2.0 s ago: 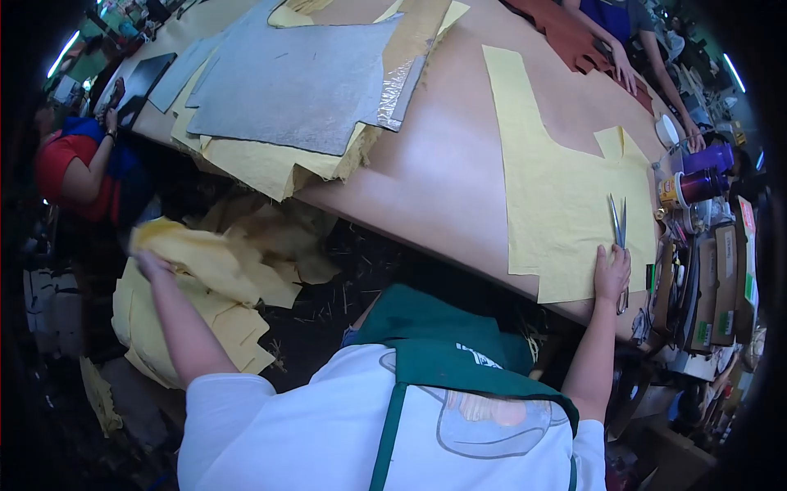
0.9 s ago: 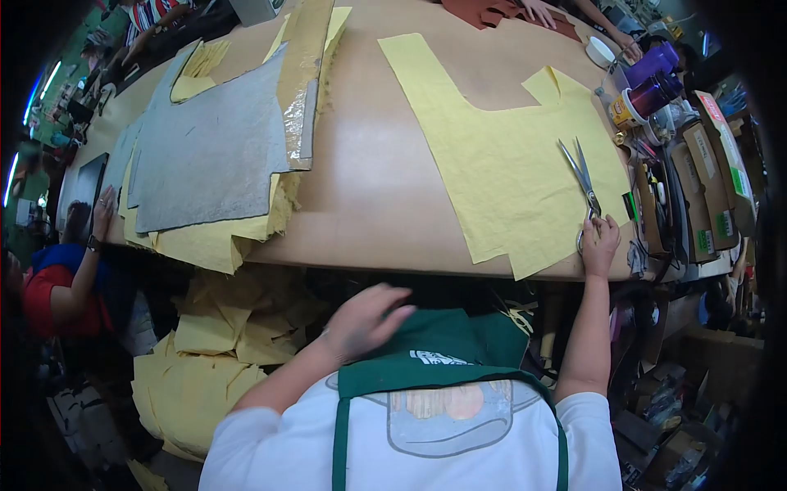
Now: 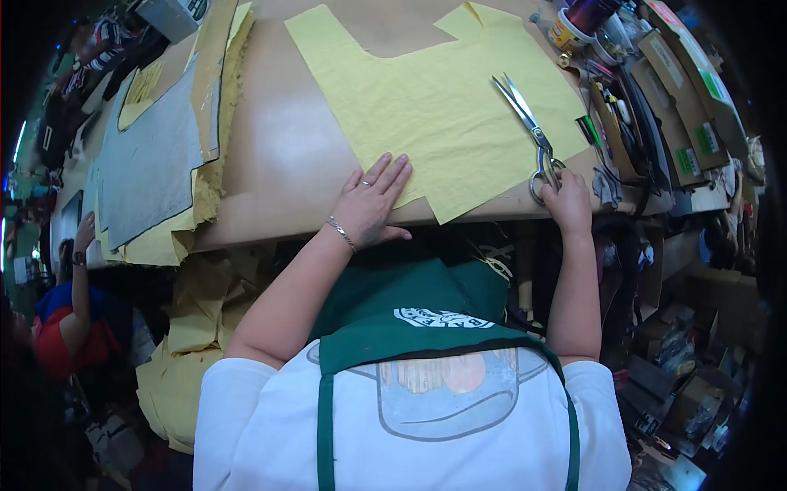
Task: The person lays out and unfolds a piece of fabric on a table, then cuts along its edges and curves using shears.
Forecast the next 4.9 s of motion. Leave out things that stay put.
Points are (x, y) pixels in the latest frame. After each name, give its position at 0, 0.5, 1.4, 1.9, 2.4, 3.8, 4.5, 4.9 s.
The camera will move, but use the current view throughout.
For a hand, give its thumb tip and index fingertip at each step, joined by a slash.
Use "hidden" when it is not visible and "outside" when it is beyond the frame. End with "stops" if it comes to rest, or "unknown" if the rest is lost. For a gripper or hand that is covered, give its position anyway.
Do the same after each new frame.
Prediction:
yellow U-shaped fabric panel: (437, 123) (405, 139) (365, 86) (379, 124) (382, 127) hidden (390, 141) (393, 145)
large metal shears: (536, 135) (522, 156) (527, 219) (523, 263) (519, 281) (512, 259) (515, 268) (515, 258)
left hand: (403, 237)/(406, 167) (402, 242)/(411, 203) (445, 109)/(421, 67) (438, 240)/(453, 189) (442, 234)/(466, 203) unknown
right hand: (547, 187)/(559, 176) (547, 200)/(550, 192) (524, 265)/(517, 269) (515, 312)/(518, 307) (521, 328)/(514, 328) (513, 299)/(504, 304) (514, 303)/(510, 313) (520, 295)/(510, 304)

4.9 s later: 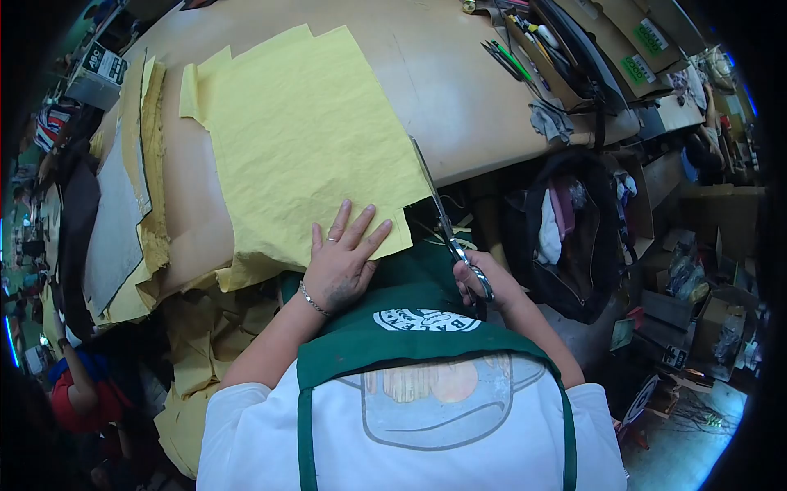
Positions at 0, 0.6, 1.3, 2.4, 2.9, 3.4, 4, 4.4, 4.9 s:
yellow U-shaped fabric panel: (301, 146) (306, 151) (308, 152) (313, 157) (315, 158) (318, 160) (318, 162) (323, 164) (325, 166)
large metal shears: (446, 227) (448, 228) (449, 236) (442, 220) (446, 229) (442, 212) (443, 221) (443, 209) (444, 206)
right hand: (456, 268)/(459, 278) (456, 271)/(459, 279) (446, 275)/(461, 289) (452, 262)/(456, 277) (444, 269)/(460, 286) (446, 245)/(453, 268) (438, 256)/(454, 276) (443, 238)/(450, 263) (444, 235)/(444, 258)

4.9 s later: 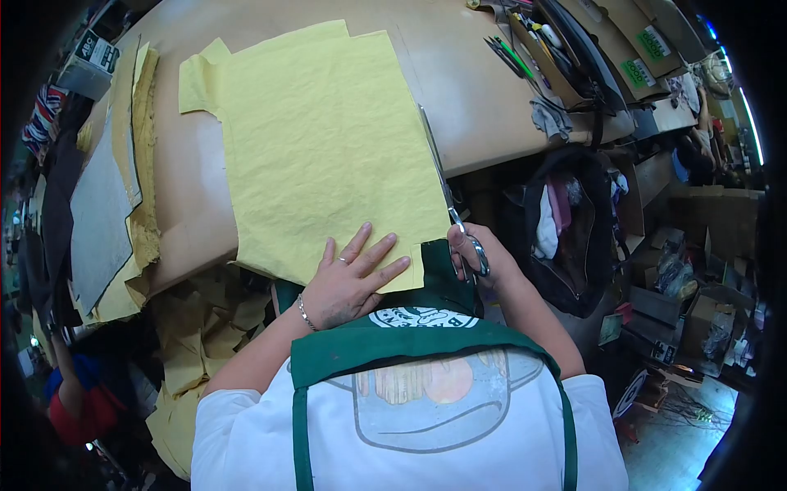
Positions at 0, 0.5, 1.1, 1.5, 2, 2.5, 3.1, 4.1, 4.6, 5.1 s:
yellow U-shaped fabric panel: (327, 156) (328, 156) (332, 162) (332, 163) (338, 167) hidden hidden (346, 172) stops
large metal shears: (449, 199) (449, 199) (447, 188) (450, 186) (453, 190) (455, 177) (455, 174) (455, 170) (455, 174) (453, 156)
left hand: (370, 297)/(407, 261) (371, 302)/(408, 264) (375, 309)/(412, 275) (376, 311)/(412, 279) (386, 317)/(414, 285) unknown
right hand: (451, 227)/(446, 251) (448, 227)/(452, 252) (449, 207)/(445, 239) (447, 208)/(444, 237) (450, 210)/(447, 240) (457, 193)/(451, 230) (454, 195)/(442, 216) (455, 175)/(439, 214) (445, 181)/(437, 211) (449, 164)/(433, 195)

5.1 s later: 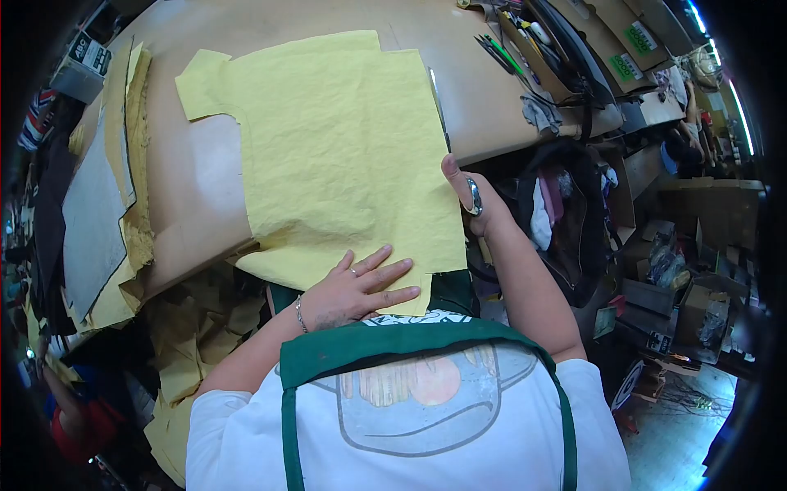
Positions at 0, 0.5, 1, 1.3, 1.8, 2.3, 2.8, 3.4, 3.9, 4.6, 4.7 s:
yellow U-shaped fabric panel: (342, 167) (341, 166) (340, 166) (326, 163) (318, 147) outside (285, 93) (299, 122) (304, 127) (326, 128) (329, 129)
large metal shears: (449, 150) (449, 156) (518, 158) (450, 63) (344, 43) outside (471, 49) (501, 80) (486, 74) (487, 77) (491, 80)
right hand: (446, 157)/(429, 189) (437, 167)/(436, 195) (514, 179)/(505, 202) (444, 103)/(469, 107) (380, 52)/(383, 47) outside (448, 95)/(462, 91) (477, 113)/(496, 122) (475, 109)/(501, 107) (493, 117)/(501, 106) (499, 120)/(505, 109)

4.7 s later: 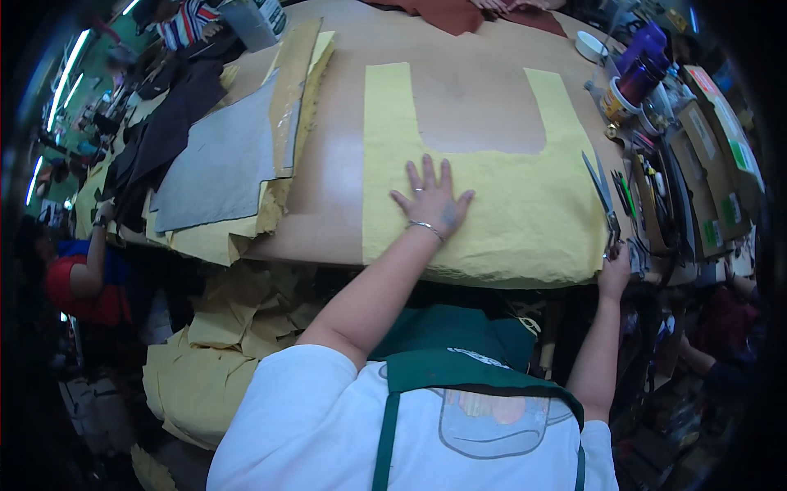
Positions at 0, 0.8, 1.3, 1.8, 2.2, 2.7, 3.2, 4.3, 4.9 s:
yellow U-shaped fabric panel: (486, 211) hidden hidden (469, 201) (469, 199) (482, 198) (488, 200) (498, 205) (504, 202)
large metal shears: (611, 216) (612, 219) (614, 220) (623, 218) (595, 305) (566, 322) (553, 327) (567, 338) (569, 335)
right hand: (604, 253)/(612, 245) (603, 251)/(610, 251) (603, 253)/(611, 248) (605, 250)/(615, 254) (576, 329)/(568, 337) (549, 351)/(544, 357) (535, 366)/(540, 366) (560, 375)/(548, 381) (564, 372)/(547, 377)

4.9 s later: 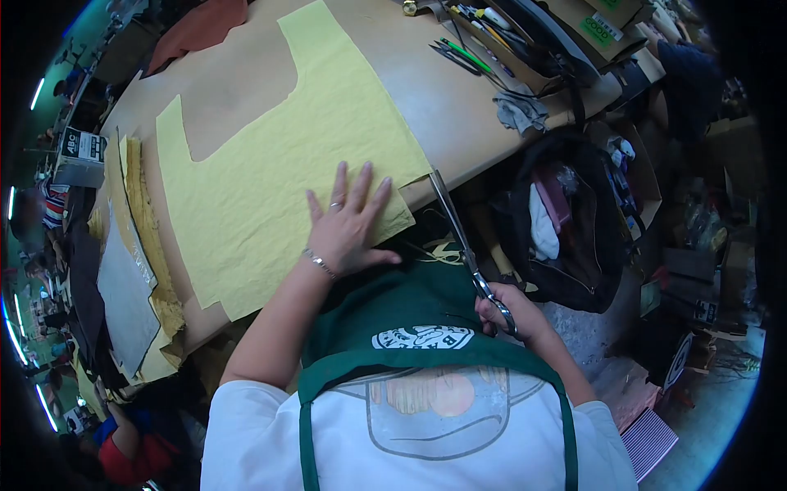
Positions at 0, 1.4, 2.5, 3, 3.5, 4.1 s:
yellow U-shaped fabric panel: (295, 178) (284, 203) stops
large metal shears: (470, 255) (466, 275) (445, 248) (448, 252) (451, 254) (439, 227)
left hand: (391, 258)/(386, 182) (394, 205)/(394, 193) (391, 210)/(396, 196) stops
right hand: (480, 306)/(477, 310) (473, 328)/(477, 327) (452, 291)/(461, 302) (451, 295)/(463, 303) (449, 295)/(466, 305) (450, 270)/(460, 281)

